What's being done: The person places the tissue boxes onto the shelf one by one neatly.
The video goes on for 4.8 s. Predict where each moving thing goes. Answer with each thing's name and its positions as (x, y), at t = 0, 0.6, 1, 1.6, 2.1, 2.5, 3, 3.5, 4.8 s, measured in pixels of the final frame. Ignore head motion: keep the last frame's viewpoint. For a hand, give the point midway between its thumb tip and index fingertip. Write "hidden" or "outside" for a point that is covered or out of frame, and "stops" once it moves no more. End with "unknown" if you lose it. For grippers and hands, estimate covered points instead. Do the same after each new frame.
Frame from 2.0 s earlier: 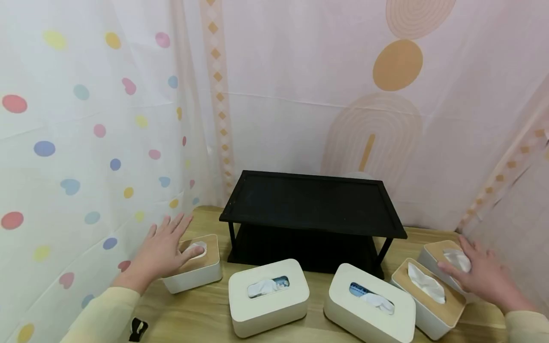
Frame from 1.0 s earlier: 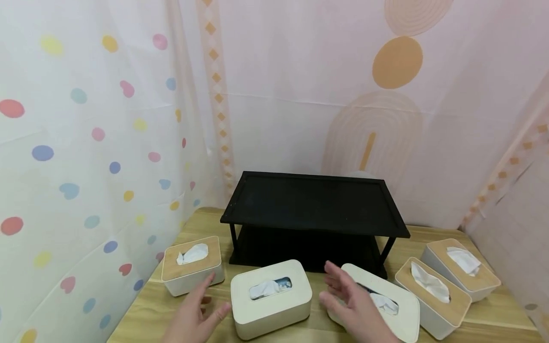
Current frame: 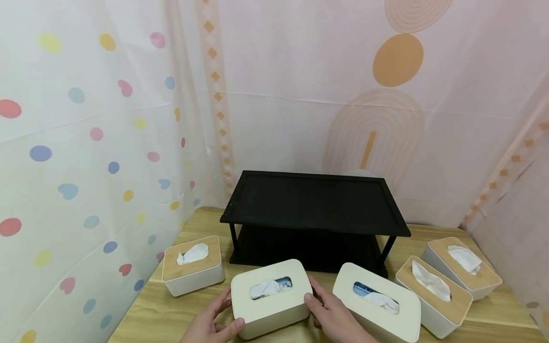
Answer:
cream tissue box: (271, 297) (269, 293) (268, 289) (269, 275) (268, 272) (268, 272) (268, 272) (266, 266) (267, 249)
left hand: (226, 298) (222, 290) (223, 287) (227, 273) (226, 271) (229, 282) (230, 287) (231, 283) (238, 264)
right hand: (292, 280) (290, 282) (290, 282) (287, 273) (288, 273) (285, 289) (283, 298) (281, 296) (277, 273)

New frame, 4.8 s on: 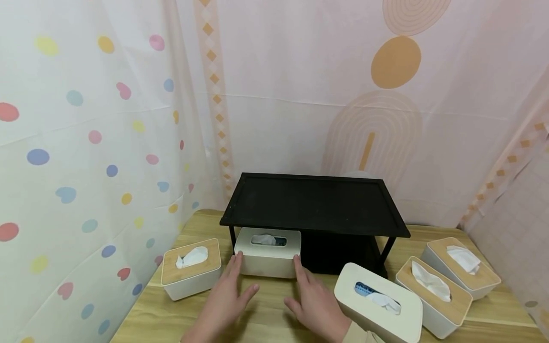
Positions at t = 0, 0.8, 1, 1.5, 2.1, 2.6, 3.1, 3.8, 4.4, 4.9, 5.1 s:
cream tissue box: (377, 305) (377, 305) (377, 305) (377, 305) (377, 305) (377, 305) (377, 305) (367, 302) (335, 288) (335, 288) (335, 282)
left hand: (238, 266) (238, 255) (239, 254) (239, 252) (239, 247) (241, 250) (275, 270) (322, 303) (291, 292) (288, 282) (289, 279)
right hand: (277, 275) (276, 261) (275, 260) (275, 259) (271, 255) (272, 262) (301, 270) (353, 288) (346, 279) stops

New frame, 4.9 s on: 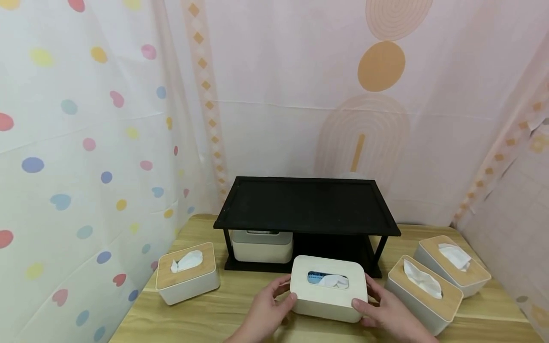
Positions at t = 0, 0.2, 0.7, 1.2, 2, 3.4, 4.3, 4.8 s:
cream tissue box: (329, 288) (328, 282) (327, 275) (326, 275) (326, 269) (325, 254) (324, 251) (324, 250)
left hand: (282, 283) (283, 280) (284, 282) (288, 299) (289, 300) (288, 267) (287, 260) (287, 260)
right hand: (343, 282) (342, 279) (343, 275) (345, 282) (343, 277) (340, 249) (338, 244) (337, 244)

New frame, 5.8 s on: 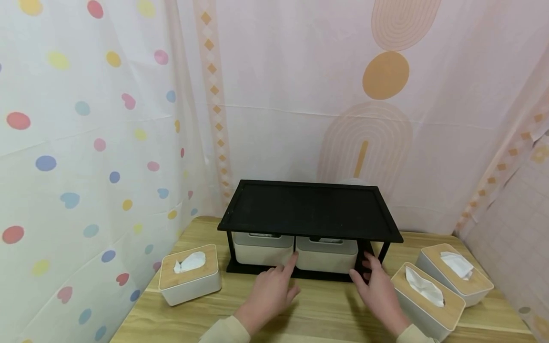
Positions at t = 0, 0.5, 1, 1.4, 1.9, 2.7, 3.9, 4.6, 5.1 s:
white tissue box with wooden lid: (426, 300) (426, 300) (426, 300) (423, 301) (422, 302) (356, 307) (319, 304) stops
left hand: (286, 269) (280, 281) (307, 303) (318, 317) (319, 319) (313, 314) (281, 298) stops
right hand: (344, 259) (356, 274) (405, 278) (424, 295) (425, 297) (358, 299) (322, 293) (331, 297) (331, 298)

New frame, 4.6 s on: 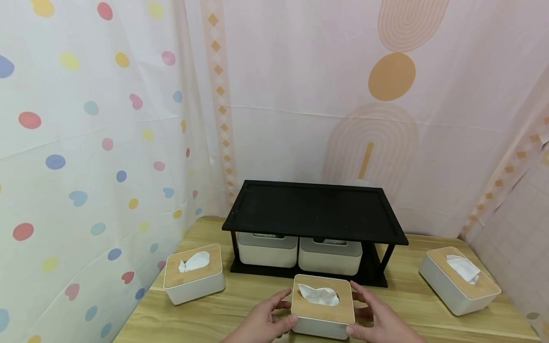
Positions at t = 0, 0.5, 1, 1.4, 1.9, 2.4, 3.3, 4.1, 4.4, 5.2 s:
white tissue box with wooden lid: (323, 306) (323, 306) (323, 306) (322, 306) (322, 306) (322, 306) (321, 306) (320, 305) (318, 302) (310, 291)
left hand: (282, 299) (282, 299) (282, 299) (282, 299) (282, 298) (282, 298) (282, 300) (280, 299) (279, 296) (270, 287)
right hand: (335, 298) (335, 300) (335, 300) (335, 300) (336, 300) (335, 299) (333, 299) (332, 294) (331, 292) (323, 283)

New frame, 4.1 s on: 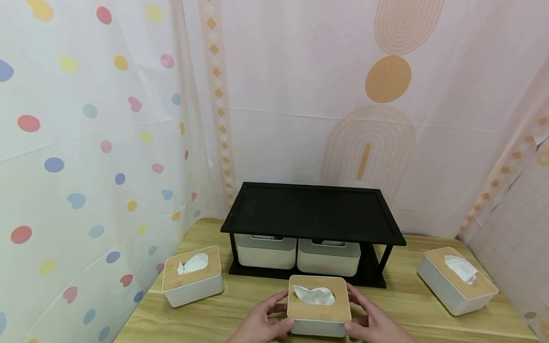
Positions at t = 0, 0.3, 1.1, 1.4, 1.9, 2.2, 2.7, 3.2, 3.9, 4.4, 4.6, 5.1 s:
white tissue box with wooden lid: (318, 306) (317, 303) (308, 292) (304, 287) (300, 280) (299, 278) (297, 273) (294, 267) (287, 254) (281, 246) (279, 242) (273, 225)
left hand: (279, 300) (278, 298) (269, 289) (265, 283) (260, 276) (259, 275) (257, 270) (254, 266) (247, 254) (241, 244) (240, 238) (235, 222)
right hand: (331, 295) (329, 293) (322, 284) (319, 280) (314, 273) (314, 270) (313, 267) (310, 262) (302, 251) (296, 245) (296, 241) (287, 223)

